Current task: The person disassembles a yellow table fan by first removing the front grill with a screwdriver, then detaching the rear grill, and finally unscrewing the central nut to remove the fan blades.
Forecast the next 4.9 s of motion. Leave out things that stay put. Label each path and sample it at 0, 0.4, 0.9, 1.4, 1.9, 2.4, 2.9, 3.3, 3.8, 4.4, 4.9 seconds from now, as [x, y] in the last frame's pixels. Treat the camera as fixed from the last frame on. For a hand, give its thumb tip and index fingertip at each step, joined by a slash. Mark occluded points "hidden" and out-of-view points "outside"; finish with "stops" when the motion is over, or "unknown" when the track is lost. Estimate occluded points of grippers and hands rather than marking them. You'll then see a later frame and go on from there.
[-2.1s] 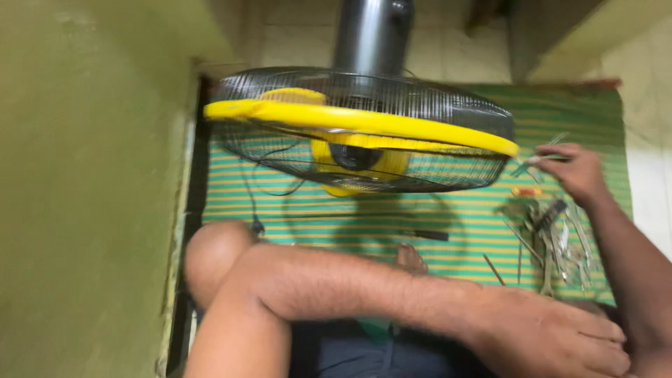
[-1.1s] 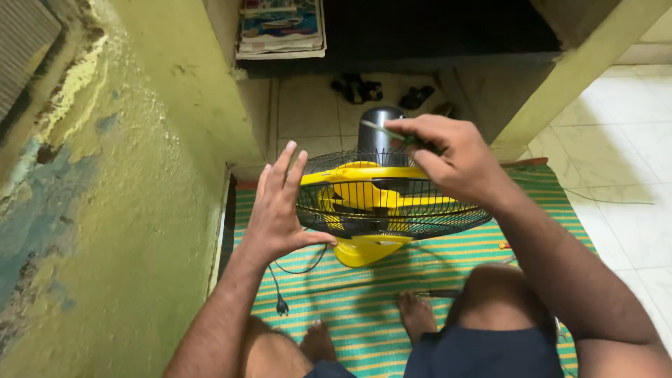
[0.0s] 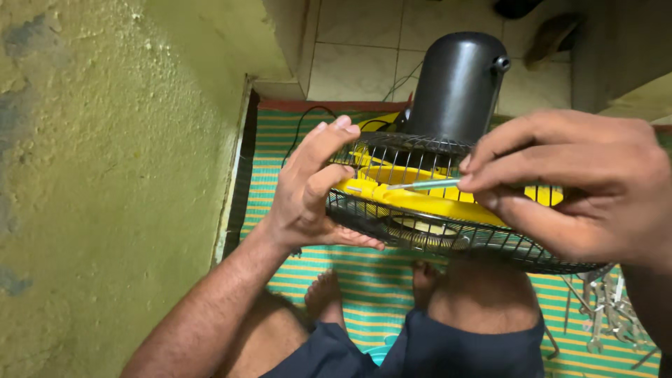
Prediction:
green-handled screwdriver: [454, 183] [445, 196] [429, 190] [423, 190] [423, 192] [426, 194] [435, 198] [429, 200] [426, 197] [421, 193] [416, 192]
black wire front fan grill: [441, 233] [413, 239] [405, 235] [392, 238] [391, 238] [396, 235] [414, 224] [428, 219] [434, 214] [428, 211] [423, 210]
left hand: [385, 244]/[347, 168] [385, 241]/[348, 164] [387, 236]/[352, 163] [386, 239]/[353, 160] [385, 236]/[352, 161] [387, 236]/[352, 161] [392, 234]/[356, 163] [388, 237]/[352, 166] [388, 237]/[354, 166] [387, 236]/[357, 163] [390, 234]/[361, 162]
right hand: [492, 192]/[473, 180] [481, 226]/[460, 206] [472, 221]/[449, 186] [475, 221]/[446, 184] [482, 227]/[446, 190] [486, 235]/[450, 196] [449, 217]/[455, 184] [448, 233]/[448, 200] [448, 226]/[445, 192] [462, 232]/[442, 185] [443, 219]/[438, 183]

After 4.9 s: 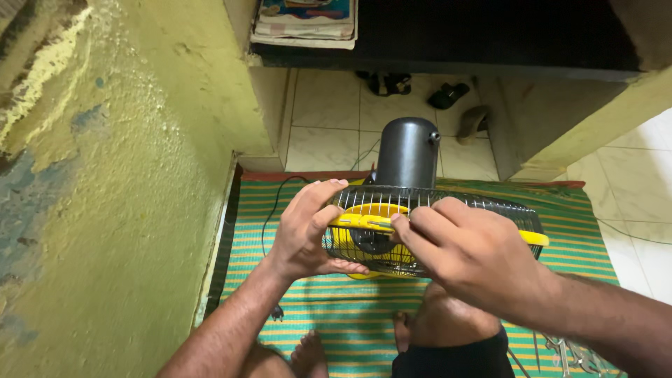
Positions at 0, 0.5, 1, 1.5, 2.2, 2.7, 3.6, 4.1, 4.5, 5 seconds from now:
green-handled screwdriver: [387, 228] [388, 225] [389, 225] [388, 225] [392, 224] [392, 226] [400, 227] [425, 208] [418, 219] [407, 222]
black wire front fan grill: [395, 256] [391, 257] [392, 257] [391, 259] [395, 261] [394, 261] [400, 260] [410, 251] [409, 247] [404, 250]
right hand: [411, 248]/[404, 219] [417, 244]/[410, 223] [420, 245]/[407, 219] [424, 256]/[405, 225] [414, 245]/[414, 222] [406, 245]/[414, 234] [408, 245]/[415, 222] [435, 220]/[425, 203] [441, 236]/[421, 209] [439, 245]/[425, 218]

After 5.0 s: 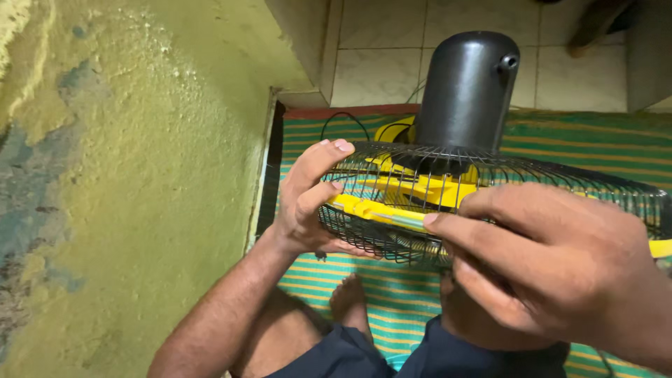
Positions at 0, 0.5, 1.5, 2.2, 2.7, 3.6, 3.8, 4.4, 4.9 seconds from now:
green-handled screwdriver: [418, 223] [411, 215] [398, 225] [394, 223] [392, 222] [406, 214] [389, 218] [394, 211] [392, 211]
black wire front fan grill: [420, 246] [409, 248] [407, 246] [407, 248] [401, 250] [404, 245] [398, 248] [413, 245] [409, 245]
right hand: [460, 255]/[441, 222] [459, 256]/[434, 221] [445, 269]/[414, 231] [434, 250]/[411, 223] [432, 252]/[408, 224] [432, 244]/[430, 212] [428, 253]/[414, 219] [429, 243]/[424, 218] [432, 249]/[419, 211]

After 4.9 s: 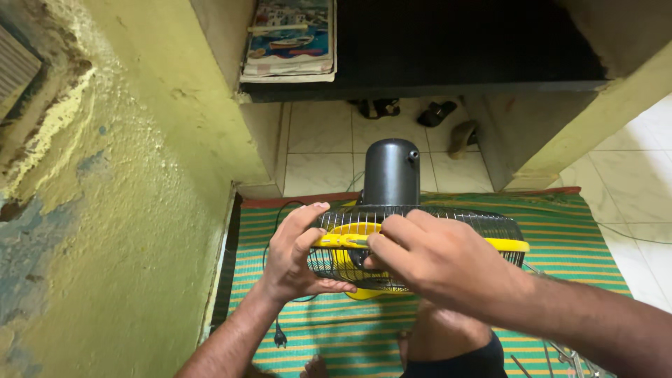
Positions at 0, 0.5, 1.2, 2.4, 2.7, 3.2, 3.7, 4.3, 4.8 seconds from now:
green-handled screwdriver: [363, 244] [363, 243] [368, 244] [408, 256] [394, 255] [406, 250] [391, 263] [435, 270] [387, 288]
black wire front fan grill: [378, 276] [377, 277] [380, 280] [380, 279] [372, 283] [361, 285] [363, 280] [346, 311] [290, 331]
left hand: [356, 288]/[322, 230] [357, 290]/[323, 231] [357, 291]/[324, 233] [342, 293]/[312, 236] [342, 294]/[320, 241] [342, 311]/[341, 287] [344, 303]/[341, 295] [339, 296]/[323, 300] [287, 298]/[270, 308]
right hand: [396, 269]/[382, 240] [394, 268]/[381, 241] [388, 269]/[376, 231] [422, 262]/[408, 258] [411, 257]/[403, 254] [417, 261]/[415, 250] [404, 270]/[396, 254] [424, 287]/[424, 254] [388, 303]/[384, 283]

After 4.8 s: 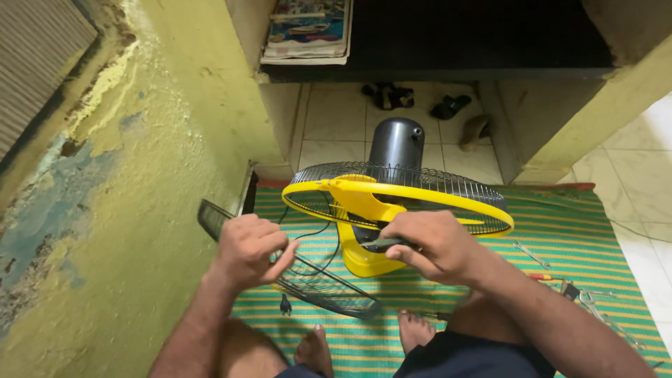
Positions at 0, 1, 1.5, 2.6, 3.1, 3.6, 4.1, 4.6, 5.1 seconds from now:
green-handled screwdriver: [388, 243] [372, 244] [384, 229] [383, 231] [380, 235] [379, 236] [380, 239] stops
black wire front fan grill: [294, 273] [271, 254] [264, 246] [256, 233] [240, 210] [251, 229] [255, 217] [236, 212] [234, 207]
left hand: [295, 244]/[278, 250] [258, 221]/[248, 223] [250, 217]/[245, 213] [232, 193]/[219, 172] [199, 197]/[197, 191] [237, 185]/[240, 174] [223, 187]/[228, 174] [206, 191]/[205, 160] [215, 199]/[197, 162]
right hand: [388, 255]/[386, 239] [360, 258]/[353, 252] [372, 247]/[367, 234] [372, 253]/[366, 236] [373, 255]/[365, 238] [373, 254]/[366, 237] [374, 259]/[364, 242] [377, 260]/[365, 242] [390, 246]/[369, 226]

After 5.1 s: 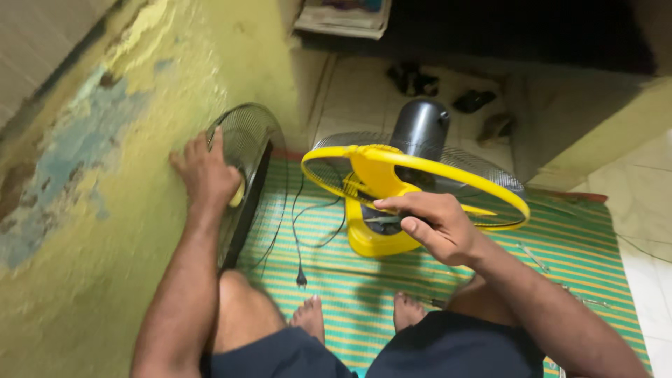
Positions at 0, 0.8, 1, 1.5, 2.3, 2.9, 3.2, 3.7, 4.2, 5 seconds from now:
green-handled screwdriver: [397, 218] [435, 137] [430, 151] [424, 186] [384, 158] [384, 148] [381, 144] [378, 141] [375, 145] [370, 158]
black wire front fan grill: [246, 184] [223, 191] stops
left hand: [229, 171]/[216, 131] [313, 144]/[314, 122] [335, 169]/[330, 132] [334, 177]/[332, 157] [343, 170]/[343, 147] [343, 166]/[342, 153] [342, 165]/[341, 154] [341, 163]/[340, 154] [342, 165]/[342, 154] [341, 169]/[341, 156]
right hand: [405, 224]/[385, 202] [448, 158]/[440, 135] [437, 170]/[432, 143] [420, 192]/[419, 171] [397, 170]/[391, 148] [397, 166]/[393, 143] [395, 163]/[391, 141] [397, 162]/[389, 139] [397, 162]/[384, 143] [384, 169]/[378, 153]

